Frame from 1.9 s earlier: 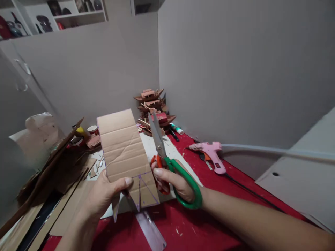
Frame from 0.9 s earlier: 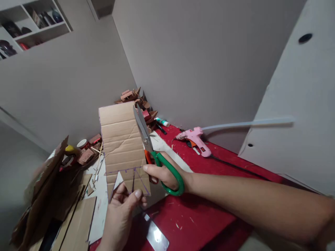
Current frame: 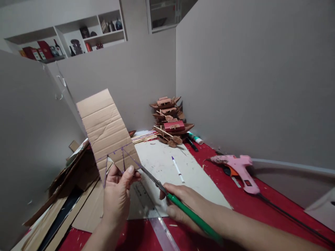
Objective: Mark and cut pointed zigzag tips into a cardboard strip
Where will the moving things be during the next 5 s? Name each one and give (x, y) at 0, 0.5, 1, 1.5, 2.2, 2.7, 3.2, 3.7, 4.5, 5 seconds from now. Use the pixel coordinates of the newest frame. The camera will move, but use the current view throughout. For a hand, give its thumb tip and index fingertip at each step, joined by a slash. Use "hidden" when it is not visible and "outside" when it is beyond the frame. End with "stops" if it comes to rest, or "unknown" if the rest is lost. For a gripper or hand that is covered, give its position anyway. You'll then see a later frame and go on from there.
cardboard strip with zigzag tips: (106, 132) (110, 132) (111, 135) (112, 135) (111, 135) (112, 136) (112, 138) (117, 142) (121, 142) (132, 128)
green and orange scissors: (166, 192) (167, 194) (166, 194) (167, 194) (167, 194) (167, 195) (166, 197) (167, 197) (167, 196) (173, 177)
left hand: (134, 166)/(129, 162) (137, 168)/(132, 165) (138, 169)/(134, 165) (138, 169)/(135, 164) (139, 169)/(135, 165) (138, 169)/(134, 164) (135, 168)/(134, 168) (139, 170)/(138, 170) (144, 172)/(143, 173) (149, 183)/(146, 168)
right hand: (162, 212)/(164, 204) (163, 209)/(165, 207) (164, 209)/(166, 208) (164, 209)/(166, 210) (165, 204)/(172, 212) (162, 203)/(175, 214) (162, 210)/(171, 216) (162, 204)/(171, 217) (163, 202)/(175, 217) (168, 180)/(179, 198)

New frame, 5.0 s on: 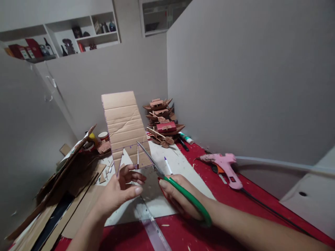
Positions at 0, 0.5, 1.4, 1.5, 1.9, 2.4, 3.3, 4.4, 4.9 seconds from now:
cardboard strip with zigzag tips: (125, 130) (110, 145) (104, 142) (104, 143) (104, 143) (108, 144) (106, 144) (94, 144) (115, 151)
green and orange scissors: (164, 177) (158, 188) (159, 189) (159, 190) (159, 191) (160, 191) (161, 193) (160, 180) (158, 169)
left hand: (141, 185)/(138, 169) (122, 163)/(117, 163) (114, 163)/(110, 160) (114, 163)/(110, 161) (113, 162)/(110, 158) (118, 165)/(113, 163) (113, 168)/(110, 162) (116, 162)/(110, 159) (117, 171)/(114, 167)
right hand: (158, 181)/(170, 197) (154, 196)/(172, 205) (158, 195)/(177, 211) (158, 195)/(178, 212) (157, 196)/(176, 212) (157, 195)/(177, 213) (161, 194)/(180, 222) (154, 195)/(165, 191) (158, 177)/(160, 164)

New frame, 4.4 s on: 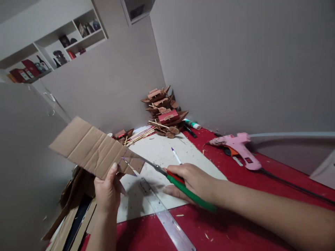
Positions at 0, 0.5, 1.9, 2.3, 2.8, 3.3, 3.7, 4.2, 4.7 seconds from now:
cardboard strip with zigzag tips: (95, 151) (118, 153) (130, 162) (123, 163) (127, 161) (101, 148) (97, 147) (89, 156) (98, 155)
green and orange scissors: (166, 174) (164, 163) (171, 168) (168, 167) (174, 173) (174, 174) (164, 174) (164, 181) (165, 179)
left hand: (119, 164)/(114, 163) (122, 172)/(120, 168) (132, 180)/(130, 174) (123, 180)/(125, 172) (127, 178)/(128, 172) (114, 168)/(114, 161) (118, 163)/(114, 158) (119, 163)/(111, 156) (124, 163)/(112, 154)
right hand: (162, 191)/(174, 185) (165, 171)/(166, 158) (176, 171)/(174, 161) (172, 169)/(170, 159) (177, 178)/(178, 168) (167, 185)/(180, 179) (159, 190)/(168, 185) (161, 194)/(172, 188) (161, 194)/(172, 189)

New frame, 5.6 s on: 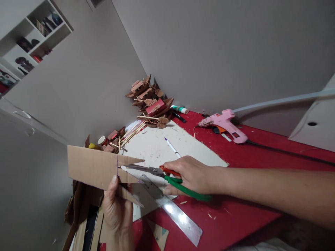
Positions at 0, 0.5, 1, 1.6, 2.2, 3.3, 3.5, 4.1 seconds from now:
cardboard strip with zigzag tips: (97, 169) (99, 168) (100, 167) (96, 167) (98, 167) (96, 169) (101, 165) (152, 163)
green and orange scissors: (163, 174) (164, 174) (164, 175) (164, 175) (164, 174) (164, 166) (163, 156) (171, 147)
left hand: (117, 177)/(110, 170) (119, 175)/(113, 168) (122, 173)/(112, 168) (117, 173)/(110, 168) (120, 173)/(111, 166) (108, 177)/(103, 170) (114, 175)/(110, 172) (159, 180)/(160, 172)
right hand: (163, 192)/(170, 180) (164, 192)/(172, 180) (164, 191)/(175, 182) (165, 192)/(179, 183) (165, 192)/(177, 184) (162, 180)/(178, 173) (160, 169)/(175, 166) (165, 166)/(167, 166)

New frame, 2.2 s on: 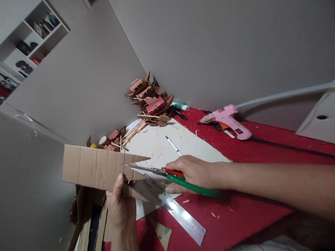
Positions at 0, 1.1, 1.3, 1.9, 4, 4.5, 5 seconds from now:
cardboard strip with zigzag tips: (98, 168) (97, 170) (101, 166) (152, 162) hidden (159, 162) (151, 168)
green and orange scissors: (165, 174) (165, 165) (164, 155) (171, 146) hidden (179, 141) (175, 141)
large brown cardboard sheets: (77, 197) (77, 197) (77, 197) (77, 197) hidden (62, 193) (61, 189)
left hand: (121, 173)/(111, 167) (109, 178)/(103, 171) (115, 175)/(111, 172) (160, 180)/(161, 172) unknown
right hand: (167, 191)/(179, 183) (164, 180)/(179, 172) (161, 169)/(177, 165) (166, 165)/(168, 166) unknown

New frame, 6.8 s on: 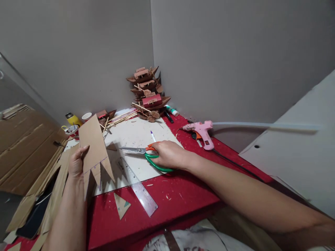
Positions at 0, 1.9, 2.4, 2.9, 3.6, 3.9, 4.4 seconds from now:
cardboard strip with zigzag tips: (94, 150) hidden hidden (61, 148) (114, 157) (131, 160) (146, 166)
green and orange scissors: (145, 152) (94, 172) (99, 169) stops
white marker with purple tip: (153, 137) (153, 137) (153, 136) (133, 170) (167, 158) (181, 137) (163, 132)
clear plastic ruler: (137, 186) (137, 186) (137, 186) (136, 188) (163, 162) (170, 141) (157, 140)
right hand: (152, 157)/(152, 154) (105, 172)/(110, 169) (149, 141)/(149, 136) (137, 179)/(135, 172) (165, 167)/(163, 167) (166, 145)/(165, 145) (153, 142)/(154, 142)

